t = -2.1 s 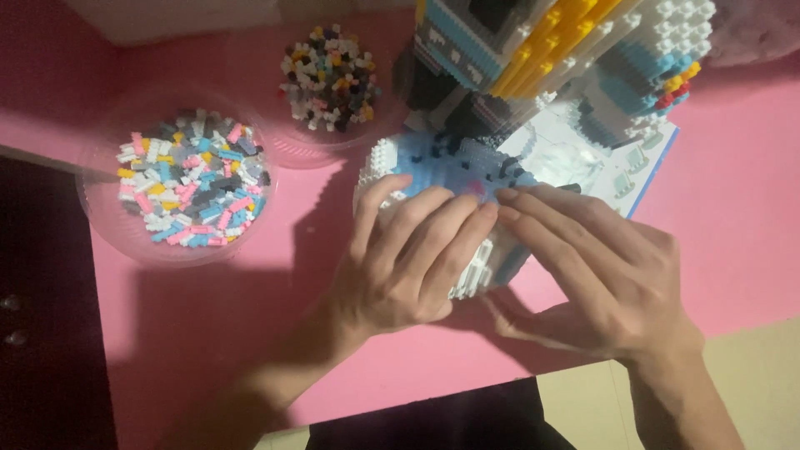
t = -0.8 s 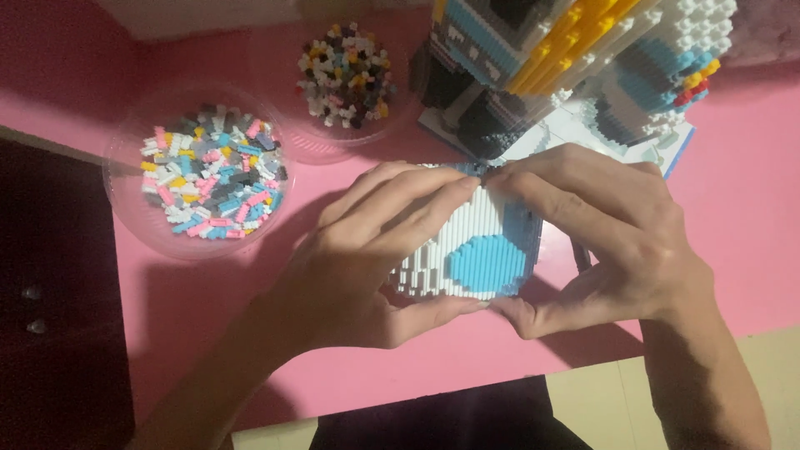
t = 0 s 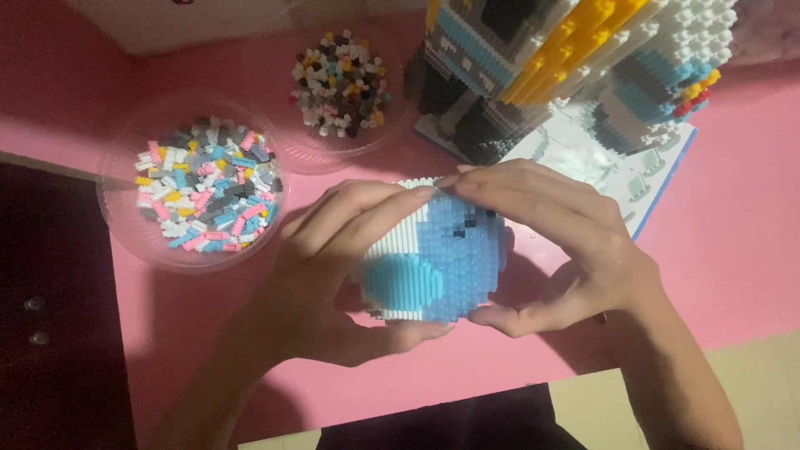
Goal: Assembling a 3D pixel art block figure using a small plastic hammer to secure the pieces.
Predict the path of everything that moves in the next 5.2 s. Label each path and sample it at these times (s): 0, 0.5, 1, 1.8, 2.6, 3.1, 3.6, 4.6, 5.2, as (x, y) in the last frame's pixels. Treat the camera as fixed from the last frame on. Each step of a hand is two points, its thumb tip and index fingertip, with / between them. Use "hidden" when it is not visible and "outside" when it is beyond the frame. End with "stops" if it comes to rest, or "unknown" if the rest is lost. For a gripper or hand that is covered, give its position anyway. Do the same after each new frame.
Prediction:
blue and white block figure head: (432, 250) (429, 249) (414, 245) (398, 253) (416, 265) (425, 266) (450, 264) (460, 284) (485, 305)
small black plastic hammer: (584, 265) (584, 265) (584, 265) (584, 265) hidden hidden (580, 234) (704, 349) (686, 369)
left hand: (437, 326)/(421, 197) (436, 328)/(411, 210) (411, 313)/(390, 185) (388, 320)/(388, 192) (446, 325)/(419, 207) (447, 315)/(433, 194) (490, 367)/(487, 352) (487, 388)/(408, 228) (511, 398)/(430, 259)
right hand: (460, 309)/(461, 194) (455, 305)/(453, 201) (449, 312)/(444, 187) (435, 310)/(423, 193) (432, 321)/(430, 220) (428, 317)/(443, 210) (584, 265)/(605, 250) (709, 342)/(707, 348) (686, 377)/(669, 362)

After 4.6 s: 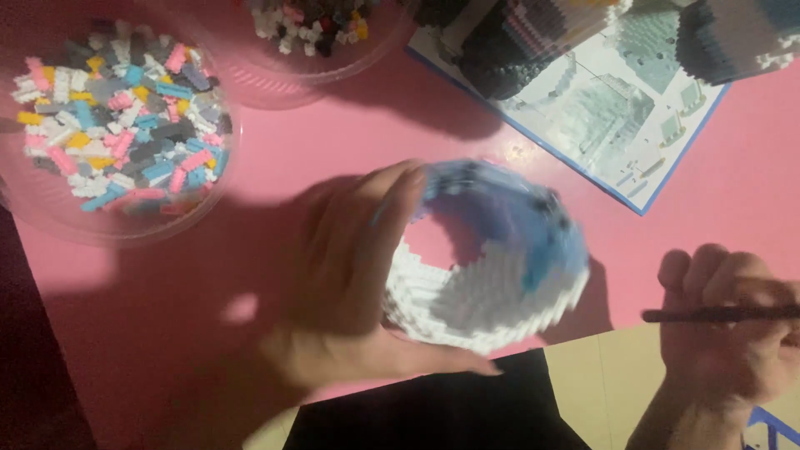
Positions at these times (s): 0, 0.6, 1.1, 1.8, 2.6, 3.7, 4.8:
blue and white block figure head: (479, 256) (508, 280) (508, 282) (531, 284) (510, 286) (536, 304) (539, 308)
small black plastic hammer: (731, 314) (712, 336) (695, 321) (739, 248) (587, 153) (673, 340) hidden
left hand: (504, 374)/(415, 185) (534, 386)/(439, 224) (408, 260)/(426, 178) (562, 388)/(517, 187) (493, 394)/(458, 201) (490, 416)/(486, 204) (526, 386)/(520, 173)
right hand: (749, 310)/(744, 316) (721, 349)/(699, 331) (763, 264)/(724, 270) (729, 221)/(716, 219) (590, 172)/(580, 235) outside (557, 354)/(592, 240)

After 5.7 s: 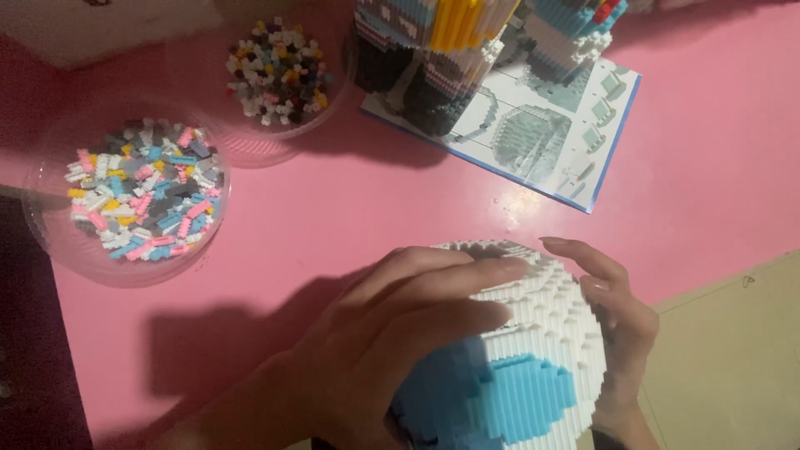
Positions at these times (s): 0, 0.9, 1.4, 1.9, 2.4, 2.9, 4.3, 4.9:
blue and white block figure head: (500, 350) (501, 361) (502, 360) (496, 343) (454, 343) (438, 339) (429, 331) (428, 330)
small black plastic hammer: hidden (605, 330) (602, 327) (602, 318) (616, 290) (558, 270) (544, 271) (515, 254)
left hand: outside/(502, 309) outside/(513, 311) outside/(515, 337) outside/(469, 282) outside/(427, 296) (438, 448)/(393, 267) (426, 420)/(407, 299) (429, 433)/(395, 292)
right hand: (566, 324)/(582, 286) (569, 342)/(591, 304) (549, 341)/(583, 301) (540, 326)/(587, 291) (610, 351)/(616, 242) (508, 423)/(498, 305) (463, 407)/(479, 285) (471, 398)/(446, 281)

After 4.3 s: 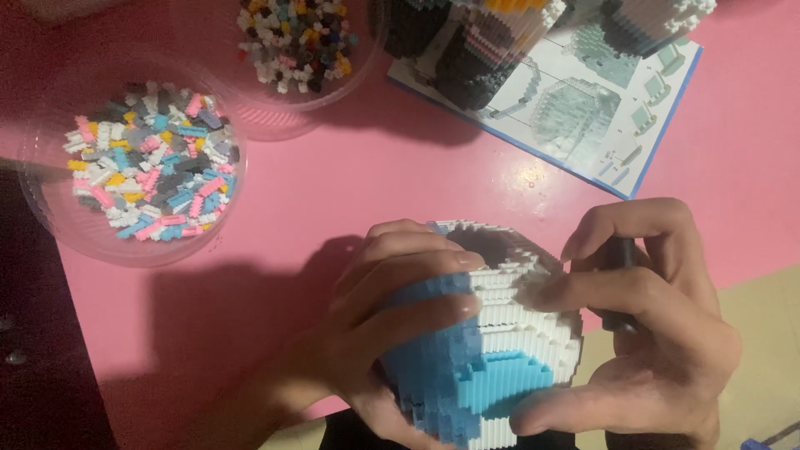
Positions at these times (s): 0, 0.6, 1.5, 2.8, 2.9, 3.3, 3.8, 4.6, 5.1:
blue and white block figure head: (481, 337) (480, 336) (461, 286) (453, 218) (457, 217) (461, 218) (457, 220) (452, 220) (456, 210)
small black plastic hammer: (618, 278) (582, 255) (630, 196) (583, 228) (597, 236) (638, 333) (714, 387) (595, 339) hidden
left hand: (477, 433)/(464, 307) (479, 446)/(454, 300) (481, 408)/(445, 278) (478, 317)/(474, 166) (483, 312)/(473, 165) (488, 333)/(472, 157) (484, 322)/(464, 160) (500, 326)/(463, 157) (503, 312)/(470, 151)
right hand: (520, 423)/(533, 286) (524, 409)/(498, 281) (634, 157)/(637, 132) (614, 277)/(624, 263) (638, 285)/(648, 267) (679, 368)/(646, 365) (693, 398)/(662, 374) (644, 392)/(627, 387) (641, 428)/outside

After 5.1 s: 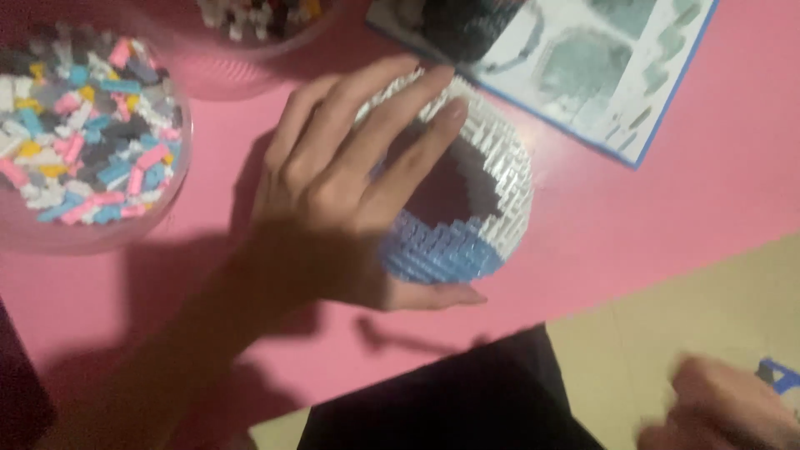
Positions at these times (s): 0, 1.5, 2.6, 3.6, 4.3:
blue and white block figure head: (444, 180) (441, 186) (442, 177) (444, 187) (440, 157)
small black plastic hammer: hidden (683, 349) (575, 310) hidden (650, 189)
left hand: (499, 298)/(461, 105) (501, 289)/(457, 108) (502, 286)/(460, 103) (496, 285)/(461, 91) (470, 276)/(447, 71)
right hand: (634, 408)/(691, 438) (672, 382)/(646, 368) (602, 335)/(587, 322) (606, 377)/(610, 355) (657, 241)/(648, 277)

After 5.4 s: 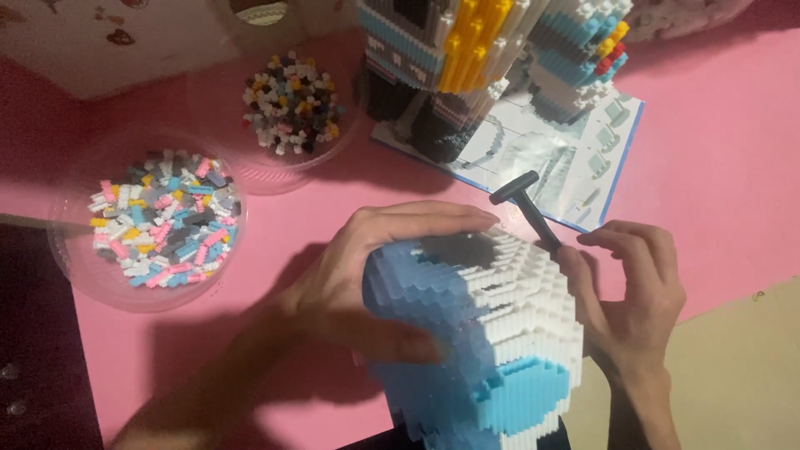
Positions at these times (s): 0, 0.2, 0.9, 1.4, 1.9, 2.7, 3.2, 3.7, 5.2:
blue and white block figure head: (475, 337) (459, 335) (486, 379) (491, 333) (450, 314) (433, 307) (455, 366) (468, 363) (453, 376)
small black plastic hammer: (540, 225) (540, 225) (513, 205) stops
left hand: (433, 348)/(487, 222) (415, 345)/(476, 223) (435, 412)/(487, 305) (397, 243)/(480, 300) (377, 264)/(424, 251) (363, 254)/(416, 230) outside/(425, 253) outside/(445, 293) outside/(460, 334)
right hand: (570, 247)/(586, 242) (583, 269)/(588, 256) outside/(476, 333) (532, 359)/(530, 231) (499, 247)/(471, 202) (473, 237)/(449, 204) (554, 442)/(506, 266) (550, 405)/(540, 316) (500, 369)/(496, 348)

